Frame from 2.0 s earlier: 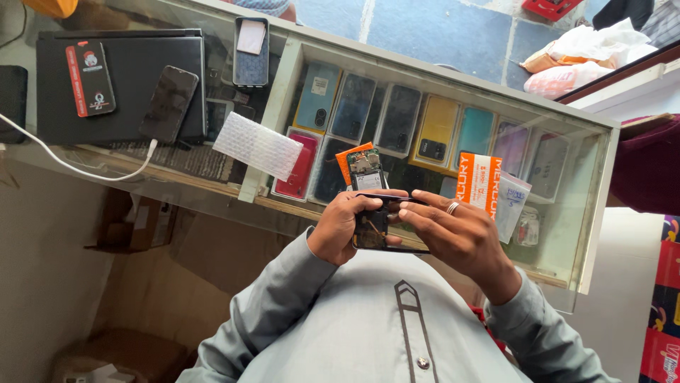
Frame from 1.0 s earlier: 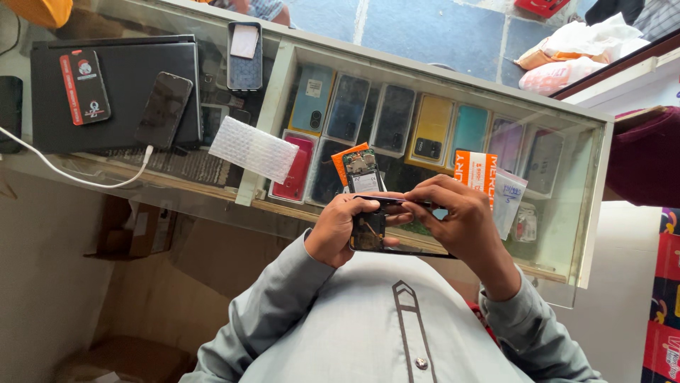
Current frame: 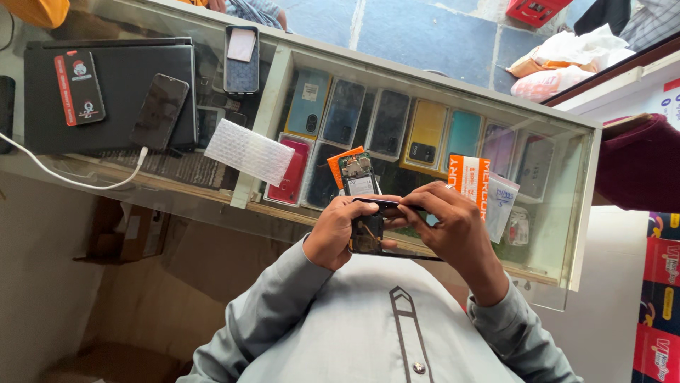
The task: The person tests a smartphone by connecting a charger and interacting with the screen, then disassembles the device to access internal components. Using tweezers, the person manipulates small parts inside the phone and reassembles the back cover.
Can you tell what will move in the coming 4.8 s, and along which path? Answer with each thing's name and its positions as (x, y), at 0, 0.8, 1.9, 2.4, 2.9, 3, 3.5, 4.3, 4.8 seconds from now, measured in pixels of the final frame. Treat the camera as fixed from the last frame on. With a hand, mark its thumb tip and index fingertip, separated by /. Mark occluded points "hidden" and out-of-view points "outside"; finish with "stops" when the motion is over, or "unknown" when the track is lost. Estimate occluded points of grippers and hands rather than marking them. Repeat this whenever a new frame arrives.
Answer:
lavender phone mid-frame: (403, 231) (402, 228) (399, 229) (393, 220) (379, 227) (379, 230) (377, 235) (381, 238) (380, 242)
left hand: (372, 206)/(399, 199) (373, 205)/(398, 200) (366, 184)/(393, 196) (350, 182)/(395, 198) (351, 197)/(387, 171) (356, 197)/(389, 174) (362, 210)/(378, 181) (377, 216)/(381, 183) (369, 214)/(383, 186)
right hand: (403, 208)/(405, 198) (403, 211)/(405, 201) (401, 212)/(408, 209) (408, 203)/(408, 198) (393, 213)/(389, 210) (390, 216)/(386, 211) (386, 218)/(380, 215) (382, 219)/(384, 222) (387, 224)/(385, 224)

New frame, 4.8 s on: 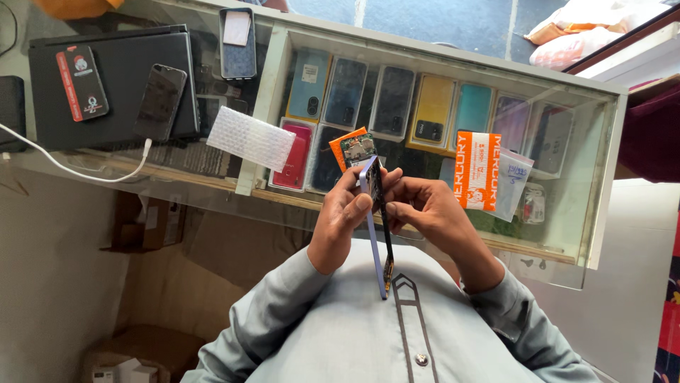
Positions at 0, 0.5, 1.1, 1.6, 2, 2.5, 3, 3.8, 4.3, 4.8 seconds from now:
lavender phone mid-frame: (379, 224) (382, 223) (383, 222) (382, 224) (383, 227) (381, 227) (378, 227) (375, 229) (393, 230) (402, 269)
right hand: (387, 207)/(386, 207) (387, 207)/(386, 208) (388, 206)/(393, 205) (391, 209)/(392, 202) (388, 211)/(388, 206) (388, 210)/(391, 211) (390, 208)/(390, 207) (392, 207)/(392, 209) (403, 204)/(404, 201) (397, 238)/(394, 233)

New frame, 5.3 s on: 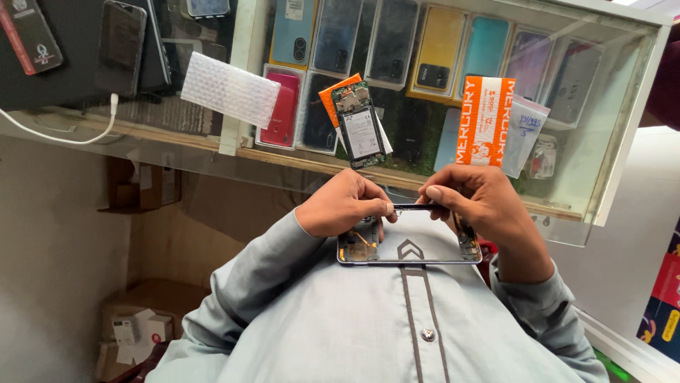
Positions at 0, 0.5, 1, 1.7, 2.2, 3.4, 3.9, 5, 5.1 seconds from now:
lavender phone mid-frame: (408, 234) (422, 236) (434, 256) outside outside outside outside outside outside
left hand: (389, 209)/(390, 221) (404, 208)/(402, 218) (427, 225)/(432, 231) (403, 372)/(398, 375) outside outside outside outside outside
right hand: (431, 190)/(425, 195) (458, 186)/(445, 188) (490, 215)/(472, 219) outside outside outside outside outside outside

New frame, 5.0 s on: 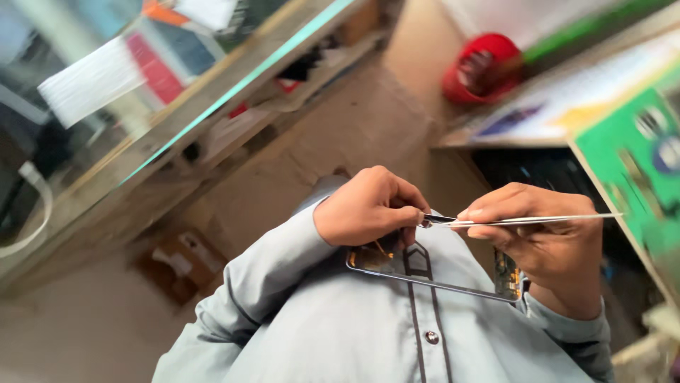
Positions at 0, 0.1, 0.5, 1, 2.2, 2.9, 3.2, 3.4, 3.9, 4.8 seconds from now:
lavender phone mid-frame: (436, 255) (400, 235) (314, 178) (289, 52) (196, 9) (186, 9) (189, 8) (188, 6) outside outside
metal tweezers: (531, 220) (476, 189) (340, 112) outside outside outside outside outside outside outside
left hand: (416, 214)/(423, 221) (379, 196)/(389, 202) (288, 157)/(306, 158) (265, 51)/(282, 51) (174, 7)/(199, 8) (162, 3)/(192, 8) (173, 2)/(196, 9) (175, 2)/(197, 7) outside/(188, 0) outside
right hand: (471, 226)/(475, 217) (425, 199)/(430, 191) (311, 143)/(310, 128) (267, 9)/outside outside outside outside outside outside outside

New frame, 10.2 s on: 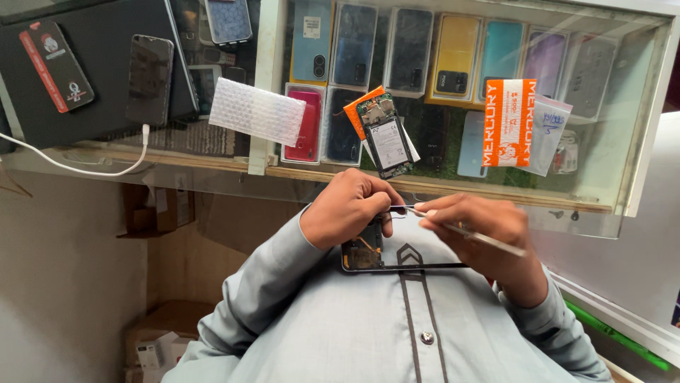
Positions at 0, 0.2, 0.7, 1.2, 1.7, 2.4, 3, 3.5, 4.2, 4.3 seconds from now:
lavender phone mid-frame: (412, 238) (410, 238) (413, 235) (413, 233) (417, 234) (415, 219) (401, 178) (404, 191) (452, 140) (452, 136)
metal tweezers: (467, 233) (487, 206) (491, 193) (485, 198) (468, 201) (490, 176) (449, 138) (446, 138) hidden hidden
left hand: (383, 198)/(399, 209) (387, 201)/(405, 211) (382, 190)/(403, 199) (383, 191)/(401, 197) (392, 188)/(406, 197) (386, 182)/(396, 188) (363, 154)/(380, 151) (384, 137)/(392, 142) (349, 117)/(346, 114) (358, 123)/(352, 114)
right hand: (424, 225)/(433, 217) (447, 201)/(453, 199) (458, 191)/(460, 195) (447, 201)/(452, 200) (428, 208)/(431, 200) (468, 177)/(465, 182) (451, 147)/(457, 148) (472, 146)/(408, 179) (496, 168)/(442, 143) (474, 172)/(444, 137)

